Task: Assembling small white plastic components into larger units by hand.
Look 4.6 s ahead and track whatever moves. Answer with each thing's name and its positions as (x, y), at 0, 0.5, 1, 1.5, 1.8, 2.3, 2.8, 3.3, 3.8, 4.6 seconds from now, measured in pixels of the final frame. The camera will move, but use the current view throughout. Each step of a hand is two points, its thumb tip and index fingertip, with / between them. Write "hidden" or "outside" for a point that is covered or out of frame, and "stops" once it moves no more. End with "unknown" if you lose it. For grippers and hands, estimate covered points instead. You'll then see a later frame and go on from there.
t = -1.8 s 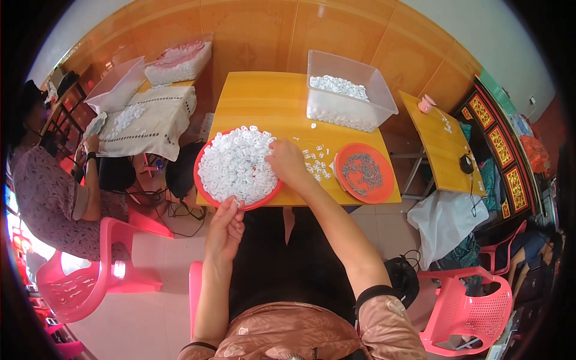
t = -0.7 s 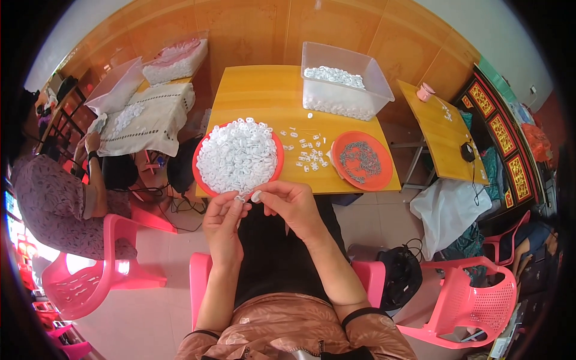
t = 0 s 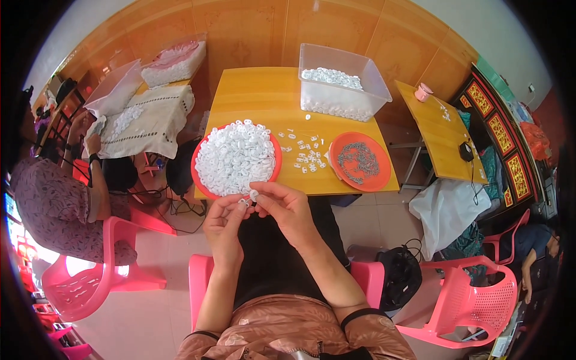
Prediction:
white plastic oval shell: (254, 194) (252, 196) (250, 197) (254, 210) (253, 219) (247, 212) (249, 209) (250, 217) (249, 210) (266, 196)
small white plastic insert: (244, 202) (244, 203) (246, 202) (250, 214) (249, 223) (243, 213) hidden hidden hidden hidden
left hand: (243, 206)/(240, 196) (244, 206)/(241, 196) (249, 207)/(245, 199) (254, 217)/(249, 211) (257, 228)/(263, 206) (250, 219)/(256, 202) (243, 212)/(253, 197) (241, 216)/(261, 203) (242, 210)/(256, 197) (253, 204)/(251, 185)
right hand: (262, 197)/(255, 187) (261, 198)/(255, 189) (261, 201)/(259, 193) (265, 213)/(279, 204) (265, 219)/(286, 209) (260, 207)/(265, 212) (255, 217)/(258, 218) (251, 224)/(264, 220) (251, 219)/(257, 211) (273, 186)/(271, 202)

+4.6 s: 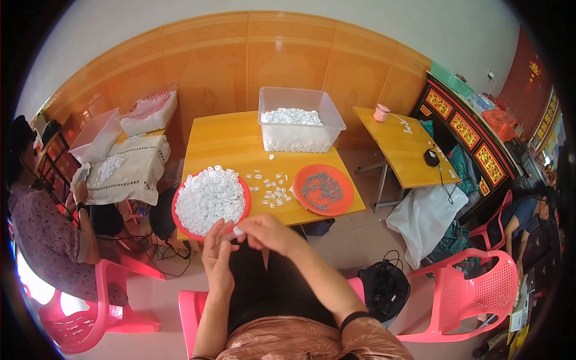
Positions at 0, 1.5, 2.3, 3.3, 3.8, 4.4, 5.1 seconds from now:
small white plastic insert: hidden hidden (262, 248) (264, 249) (251, 241) stops
left hand: (228, 238)/(225, 223) outside (262, 252)/(260, 238) (265, 252)/(269, 247) (250, 243)/(252, 242) stops
right hand: (243, 222)/(244, 235) (279, 214)/(280, 206) (271, 244)/(271, 241) (318, 197)/(320, 196) (277, 225)/(277, 223) (263, 243)/(260, 237) (263, 244)/(260, 236)

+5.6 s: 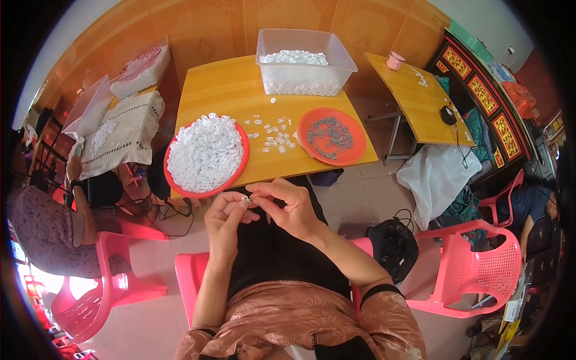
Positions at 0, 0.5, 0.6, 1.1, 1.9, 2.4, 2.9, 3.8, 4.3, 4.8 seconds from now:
right hand: (261, 200)/(255, 187) (260, 200)/(255, 187) (261, 199)/(254, 188) (261, 200)/(255, 190) (262, 197)/(261, 183) (238, 151)/(243, 147) (239, 153)/(242, 160) (256, 197)/(248, 193) (257, 203)/(249, 197) (262, 200)/(255, 188)

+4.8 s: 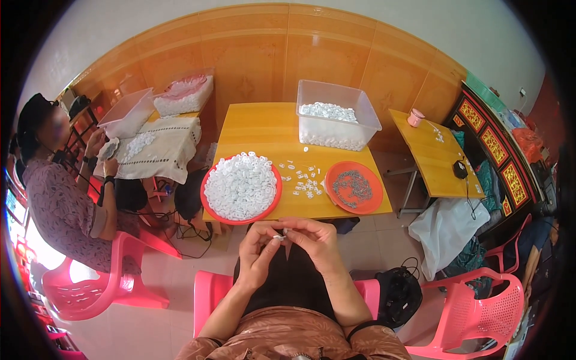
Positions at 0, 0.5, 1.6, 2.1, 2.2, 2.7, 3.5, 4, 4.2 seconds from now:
left hand: (279, 240)/(277, 236) (285, 243)/(284, 240) (269, 234)/(267, 230) (272, 235)/(271, 233) (272, 236)/(271, 233) (278, 242)/(276, 236) (284, 243)/(291, 229) (279, 238)/(287, 227) (276, 241)/(286, 230)
right hand: (292, 234)/(287, 223) (295, 230)/(295, 216) (289, 229)/(286, 219) (287, 231)/(283, 222) (288, 231)/(283, 223) (292, 234)/(289, 225) (292, 233)/(300, 229) (287, 233)/(282, 242) (284, 235)/(278, 244)

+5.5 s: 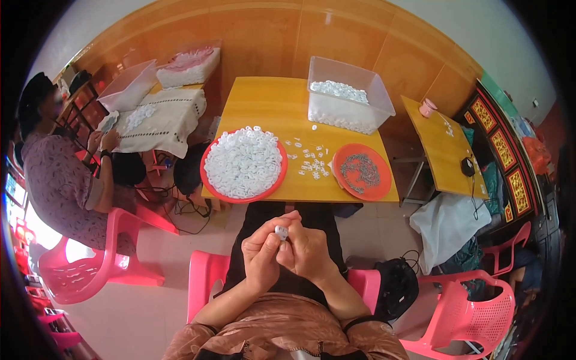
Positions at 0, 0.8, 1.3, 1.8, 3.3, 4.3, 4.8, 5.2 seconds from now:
white plastic oval shell: (282, 232) (275, 231) (277, 219) (273, 216) hidden hidden hidden hidden
left hand: (277, 235)/(292, 221) (267, 230)/(285, 222) (268, 219)/(284, 208) (274, 218)/(283, 207) (296, 226)/(304, 230) (280, 213)/(288, 208) (284, 215)/(291, 211) (281, 214)/(286, 207)
right hand: (279, 240)/(287, 232) (270, 241)/(280, 234) (284, 224)/(279, 223) (285, 219)/(275, 223) (296, 193)/(303, 181) (291, 220)/(294, 220) (376, 181)/(378, 182) (372, 176)/(375, 175)

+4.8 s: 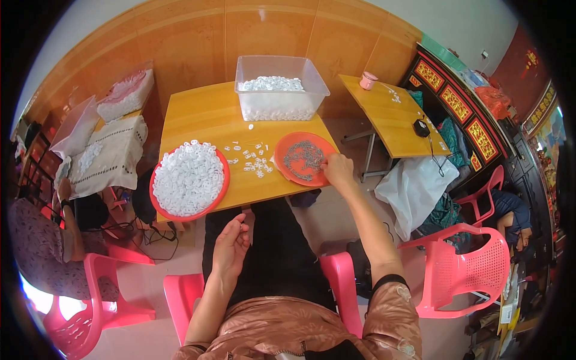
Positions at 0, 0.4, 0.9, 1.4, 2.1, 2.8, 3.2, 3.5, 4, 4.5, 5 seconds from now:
left hand: (237, 221)/(244, 216) (233, 220)/(238, 213) (236, 221)/(240, 213) (236, 221)/(241, 214) (235, 220)/(240, 211) (224, 219)/(226, 211) (216, 221)/(215, 212) (221, 224)/(220, 214) stops
right hand: (325, 165)/(327, 165) (320, 161)/(322, 159) (313, 170)/(318, 168) (313, 169)/(319, 167) (314, 162)/(316, 159) (265, 178)/(268, 179) (237, 222)/(230, 217) (238, 220)/(232, 212) (238, 221)/(235, 207) (237, 220)/(236, 210) (236, 219)/(241, 209)

